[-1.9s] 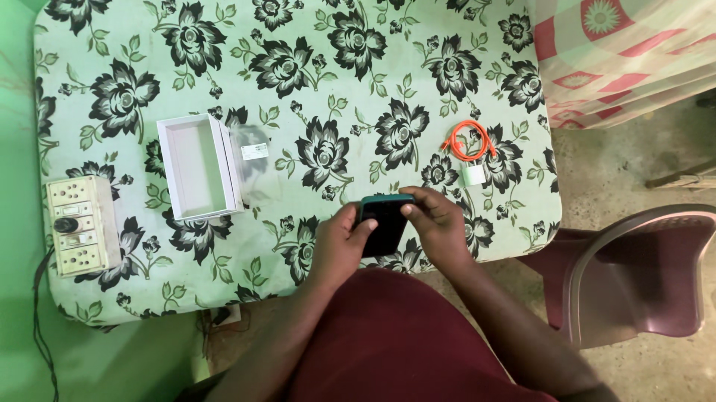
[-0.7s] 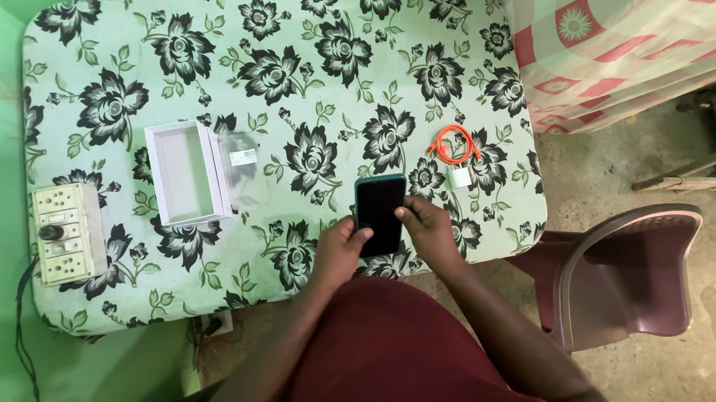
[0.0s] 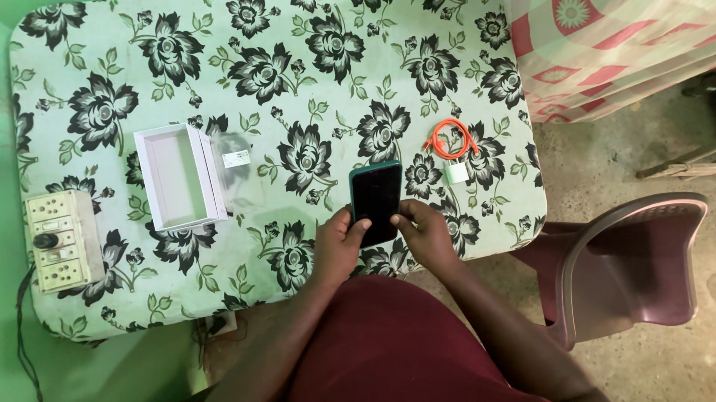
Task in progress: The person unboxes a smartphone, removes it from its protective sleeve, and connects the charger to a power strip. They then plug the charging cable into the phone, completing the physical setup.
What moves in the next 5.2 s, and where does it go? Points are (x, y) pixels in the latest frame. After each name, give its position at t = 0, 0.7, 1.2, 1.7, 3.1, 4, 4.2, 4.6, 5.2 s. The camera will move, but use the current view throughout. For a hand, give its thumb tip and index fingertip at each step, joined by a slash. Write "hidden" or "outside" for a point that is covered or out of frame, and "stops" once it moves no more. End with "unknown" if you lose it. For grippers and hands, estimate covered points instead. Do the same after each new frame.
black smartphone with teal case: (375, 203) (373, 198) (368, 198) (368, 197) (364, 188) (360, 169) stops
left hand: (367, 222)/(364, 220) (372, 228)/(366, 211) (365, 229)/(360, 210) (373, 238)/(368, 220) (366, 223)/(353, 203) (363, 199)/(351, 181) (364, 199)/(352, 180) (363, 200)/(345, 176) (362, 200)/(346, 176)
right hand: (393, 218)/(395, 214) (391, 226)/(391, 224) (391, 230)/(386, 228) (387, 234)/(383, 229) (381, 224)/(377, 220) (377, 202)/(374, 196) (377, 202)/(374, 194) (376, 205)/(374, 197) (374, 202)/(373, 190)

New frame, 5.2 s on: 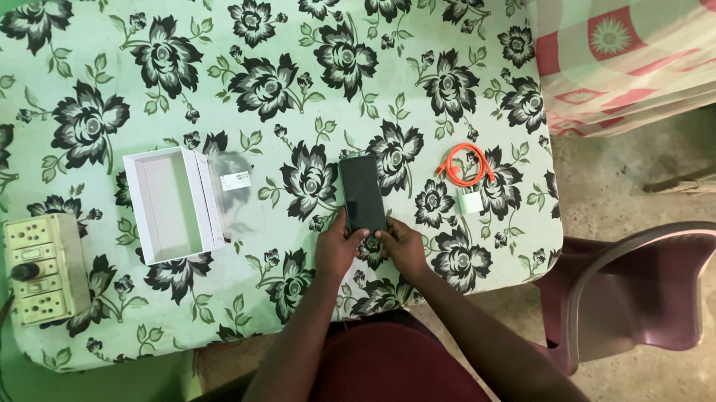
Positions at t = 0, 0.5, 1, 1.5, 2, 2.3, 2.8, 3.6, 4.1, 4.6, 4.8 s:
left hand: (366, 232)/(350, 204) (366, 233)/(344, 204) (364, 234)/(343, 203) (362, 234)/(341, 205) (358, 244)/(350, 215) (360, 246)/(355, 241) (374, 240)/(365, 246) (477, 215)/(478, 194) stops
right hand: (378, 233)/(378, 219) (378, 232)/(377, 221) (375, 235)/(376, 223) (376, 233)/(385, 213) (376, 242)/(385, 221) (378, 248)/(379, 241) (395, 252)/(389, 247) (486, 212)/(483, 208) (499, 189)/(503, 181) (491, 176)/(497, 175) (493, 176)/(498, 177)

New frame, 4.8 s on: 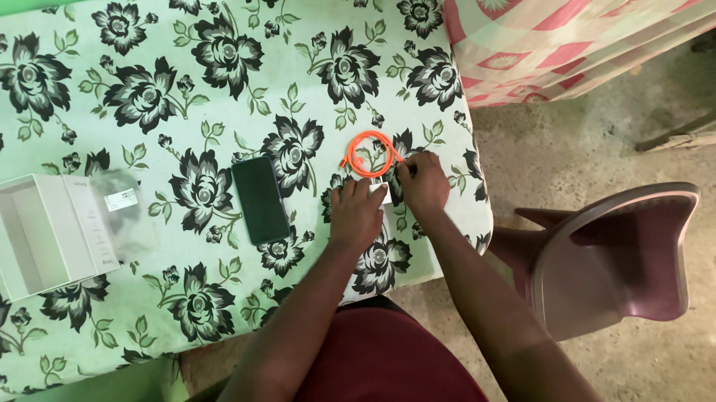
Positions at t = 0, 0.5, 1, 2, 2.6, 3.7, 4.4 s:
white charger adapter: (380, 192) (380, 195) (382, 200) (382, 200) (382, 200) (378, 200) (334, 211)
orange charging cable: (370, 154) (369, 153) (375, 157) (387, 174) (408, 180) (440, 182) (401, 239)
left hand: (379, 212)/(385, 187) (380, 215)/(384, 188) (380, 200)/(367, 163) (432, 187)/(430, 153) (383, 172)/(381, 174) (387, 209)/(366, 192) (363, 217)/(336, 191)
right hand: (401, 166)/(409, 166) (396, 164)/(403, 160) (396, 160)/(403, 159) (486, 219)/(454, 189) (603, 262)/(567, 230) (690, 256)/(714, 243) (561, 370)/(550, 366)

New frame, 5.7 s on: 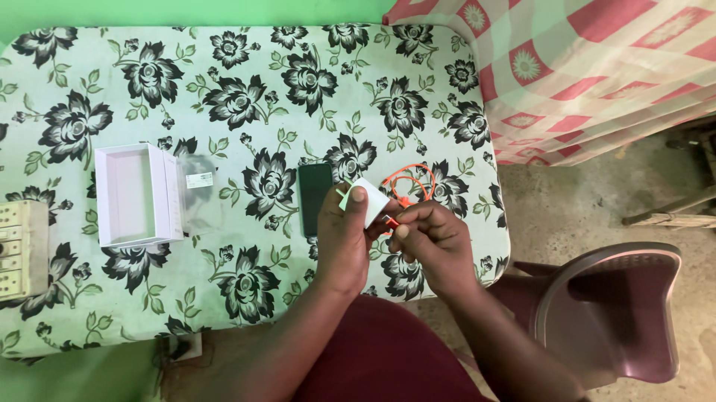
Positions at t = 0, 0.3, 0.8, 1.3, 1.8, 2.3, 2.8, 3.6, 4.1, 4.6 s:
white charger adapter: (365, 201) (321, 196) (258, 190) (249, 163) (240, 142) (243, 146) (244, 157) (237, 173) (217, 186) (140, 202)
orange charging cable: (409, 188) (392, 184) (365, 179) (347, 182) (326, 204) (337, 188) (345, 190) (354, 189) (353, 179) (287, 196)
left hand: (354, 189)/(368, 192) (331, 191)/(341, 189) (298, 190)/(302, 193) (283, 156)/(302, 160) (282, 138)/(298, 145) (285, 143)/(296, 147) (288, 153)/(296, 156) (286, 171)/(290, 169) (263, 177)/(275, 183) (200, 200)/(220, 195)
right hand: (404, 229)/(402, 222) (376, 224)/(374, 219) (338, 222)/(338, 221) (329, 191)/(329, 192) (320, 172)/(320, 172) (317, 175)/(318, 178) (317, 182)/(317, 183) (311, 194)/(311, 194) (301, 205)/(300, 192) (270, 215)/(271, 199)

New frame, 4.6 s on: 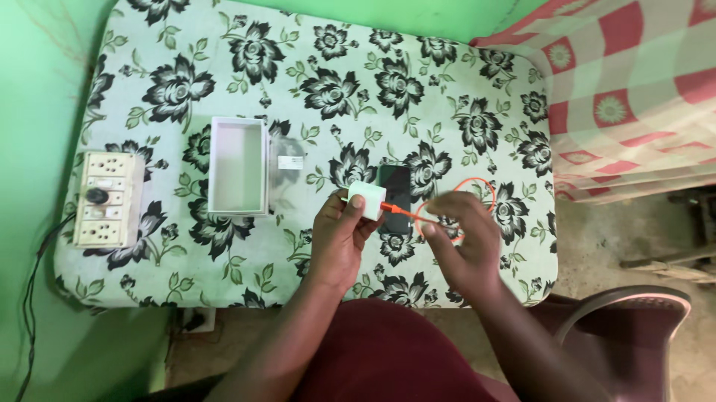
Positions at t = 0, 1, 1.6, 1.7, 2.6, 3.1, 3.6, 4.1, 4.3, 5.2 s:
white charger adapter: (366, 200) (253, 223) (159, 228) (156, 222) (122, 166) (120, 174) (103, 172) (95, 174) (106, 169) (110, 175)
orange charging cable: (442, 211) (370, 238) (288, 229) (277, 222) (231, 159) (237, 159) (231, 166) (222, 165) (232, 162) (232, 170)
left hand: (356, 197)/(361, 194) (230, 218)/(254, 213) (129, 228)/(165, 215) (132, 229)/(169, 216) (131, 185)/(156, 175) (176, 191)/(154, 176) (183, 201)/(159, 180) (187, 201)/(163, 177) (189, 199)/(178, 180) (207, 193)/(196, 184)
right hand: (431, 227)/(435, 212) (256, 247)/(255, 207) (166, 247)/(149, 210) (158, 241)/(142, 206) (125, 178)/(120, 149) (117, 181)/(121, 160) (96, 174)/(118, 166) (92, 190)/(90, 162) (106, 187)/(107, 160) (114, 193)/(100, 162)

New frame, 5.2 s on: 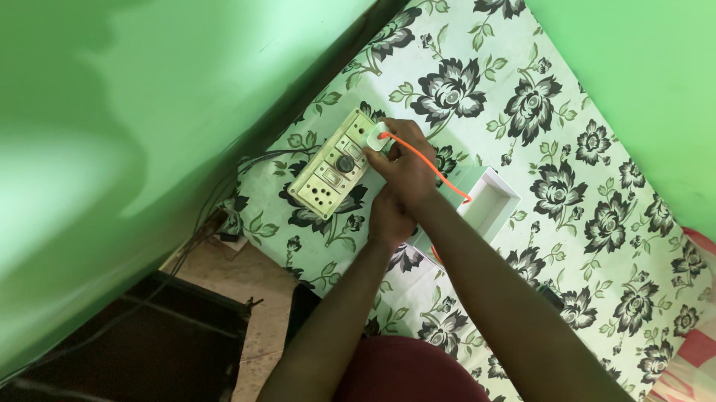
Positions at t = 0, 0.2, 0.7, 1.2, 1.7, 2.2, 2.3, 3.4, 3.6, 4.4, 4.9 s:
black smartphone with teal case: (546, 300) (546, 300) (546, 300) (546, 300) (546, 300) (546, 300) (546, 300) (546, 300) (546, 300) (546, 300) (527, 317)
orange charging cable: (461, 204) (460, 203) (455, 192) (437, 246) (437, 246) (437, 246) (437, 246) (454, 247) (461, 255) (471, 275) (458, 275)
left hand: (420, 203)/(414, 186) (419, 202)/(412, 186) (423, 194)/(413, 179) (422, 189)/(418, 172) (412, 199)/(413, 189) (445, 271)/(451, 257) (455, 284)/(464, 271) (521, 355)/(530, 351) (517, 360)/(528, 359) (536, 348)/(521, 340) (524, 344)/(531, 300)
right hand: (367, 153)/(384, 121) (364, 154)/(381, 122) (359, 148)/(378, 114) (388, 177)/(402, 157) (424, 274)/(428, 278) (442, 298)/(446, 303) (449, 302)/(451, 306) (553, 330)/(525, 315) (582, 335)/(568, 325) (581, 386)/(569, 372) (548, 393)/(534, 392)

